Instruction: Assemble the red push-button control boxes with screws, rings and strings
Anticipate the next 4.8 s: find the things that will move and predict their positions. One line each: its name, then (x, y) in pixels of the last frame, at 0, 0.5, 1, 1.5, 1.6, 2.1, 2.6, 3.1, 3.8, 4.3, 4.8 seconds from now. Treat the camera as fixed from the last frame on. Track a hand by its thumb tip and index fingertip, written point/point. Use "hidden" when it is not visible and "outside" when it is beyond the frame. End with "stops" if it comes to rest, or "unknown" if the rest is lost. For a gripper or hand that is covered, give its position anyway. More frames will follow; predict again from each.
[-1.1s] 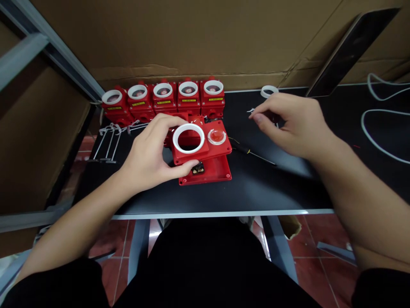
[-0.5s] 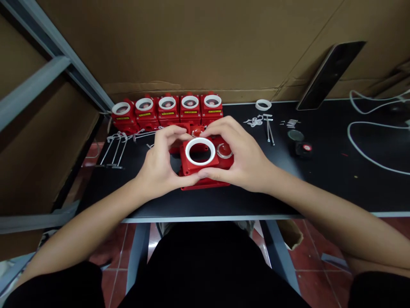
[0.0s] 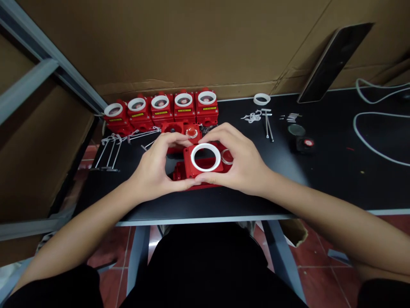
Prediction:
red box cover with round opening and button: (209, 160) (212, 164) (210, 168) (213, 170) (214, 171) (215, 173) (213, 170) (217, 185) (208, 161) stops
white plastic ring: (206, 157) (210, 162) (207, 167) (210, 169) (211, 170) (212, 170) (211, 167) (217, 181) (205, 157) stops
left hand: (200, 185)/(191, 141) (203, 190)/(195, 148) (202, 188)/(198, 149) (202, 186)/(198, 158) (203, 187)/(198, 159) (202, 194)/(189, 161) (204, 197)/(196, 152) (205, 210)/(197, 165) (201, 191)/(186, 145) (203, 187)/(184, 147) (204, 184)/(182, 150)
right hand: (191, 190)/(199, 149) (187, 192)/(212, 152) (186, 189)/(215, 160) (190, 192)/(219, 163) (191, 193)/(219, 164) (199, 195)/(221, 164) (196, 192)/(218, 163) (213, 214)/(221, 174) (192, 185)/(201, 142) (199, 173)/(207, 142) (197, 170)/(205, 136)

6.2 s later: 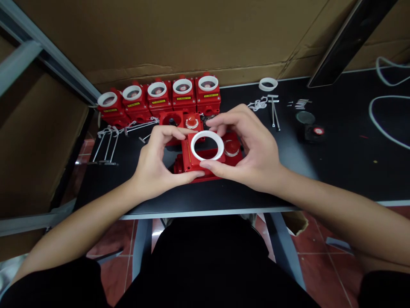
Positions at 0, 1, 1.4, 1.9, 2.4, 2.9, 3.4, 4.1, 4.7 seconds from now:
white plastic ring: (207, 146) (203, 144) (204, 144) (202, 143) (205, 146) (203, 143) (206, 149) (205, 144) (200, 141)
left hand: (205, 179)/(180, 144) (202, 183)/(184, 136) (202, 181)/(189, 137) (203, 179)/(183, 144) (202, 182)/(186, 147) (202, 179)/(182, 143) (205, 184)/(187, 148) (203, 179)/(187, 143) (201, 177)/(183, 143)
right hand: (196, 168)/(202, 132) (204, 169)/(203, 129) (197, 171)/(216, 138) (206, 161)/(204, 137) (217, 143)/(205, 128) (215, 154)/(207, 137) (218, 139)/(209, 138) (213, 163)/(202, 128) (216, 150)/(202, 127)

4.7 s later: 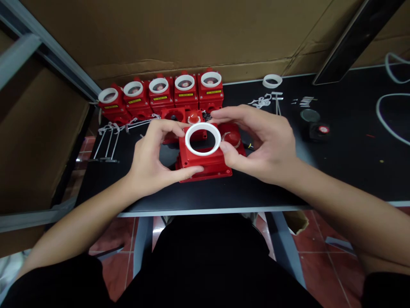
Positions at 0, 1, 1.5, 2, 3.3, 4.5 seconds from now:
right hand: (219, 148)/(205, 123) (221, 148)/(206, 131) (222, 152)/(204, 133) (220, 147)/(205, 131) (220, 155)/(202, 127) (224, 143)/(204, 128)

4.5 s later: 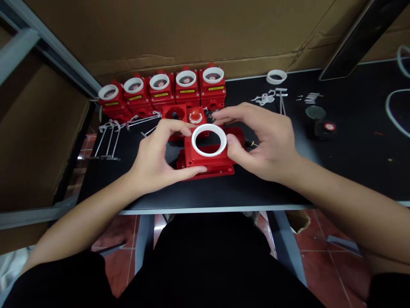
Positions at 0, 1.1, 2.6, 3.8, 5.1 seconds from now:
white plastic ring: (209, 140) (208, 139) (207, 138) (217, 134) (279, 71)
right hand: (225, 141)/(205, 125) (224, 147)/(203, 125) (223, 142)/(203, 123) (220, 143)/(215, 121) (269, 81)/(284, 73)

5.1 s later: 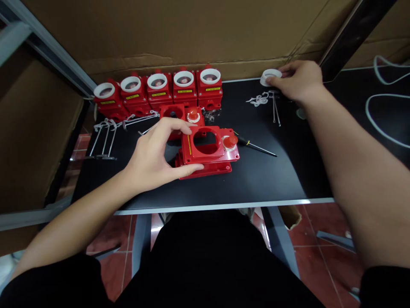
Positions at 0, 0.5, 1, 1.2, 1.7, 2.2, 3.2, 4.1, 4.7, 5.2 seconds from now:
red box cover with round opening and button: (210, 145) (210, 145) (208, 143) (206, 141) (202, 131) (202, 136) (203, 158) (180, 147) (180, 143) (181, 140)
red box base with switch terminal: (204, 166) (204, 166) (204, 166) (204, 166) (204, 166) (204, 166) (204, 170) (181, 158) (180, 156) (182, 153)
left hand: (202, 167)/(191, 135) (202, 168)/(192, 136) (200, 166)/(189, 133) (199, 165)/(187, 131) (193, 158)/(174, 122) (192, 160)/(173, 132) (191, 179)/(193, 147) (166, 163)/(173, 137) (165, 159)/(171, 126) (169, 160)/(170, 121)
right hand: (263, 84)/(277, 77) (263, 84)/(277, 76) (283, 74)/(288, 68) (295, 61)/(291, 68) (245, 99)/(235, 99) (209, 162)/(198, 124) (214, 175)/(200, 150) (226, 150)/(229, 137) (223, 146)/(225, 137) (201, 159)/(217, 154)

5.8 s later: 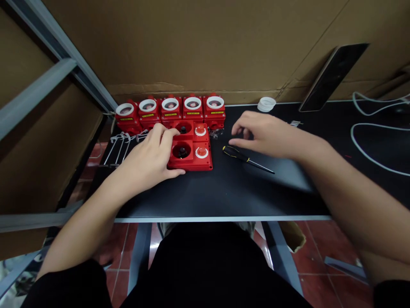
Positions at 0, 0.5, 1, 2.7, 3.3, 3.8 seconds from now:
red box cover with round opening and button: (190, 153) (192, 154) (192, 154) (192, 154) (197, 155) (219, 142)
red box base with switch terminal: (190, 165) (193, 166) (193, 166) (193, 166) (198, 167) (220, 155)
red push-button box without ring: (191, 132) (191, 132) (191, 132) (191, 132) (197, 133) (222, 115)
red control box with white ring and string: (215, 111) (215, 111) (216, 114) hidden (317, 65) (357, 85)
left hand: (180, 173)/(178, 135) (185, 166)/(177, 123) (184, 178)/(184, 125) (187, 179)/(188, 131) (189, 179)/(191, 135) (208, 168)/(211, 117)
right hand: (224, 143)/(230, 137) (217, 126)/(214, 107) (213, 126)/(217, 111) unknown

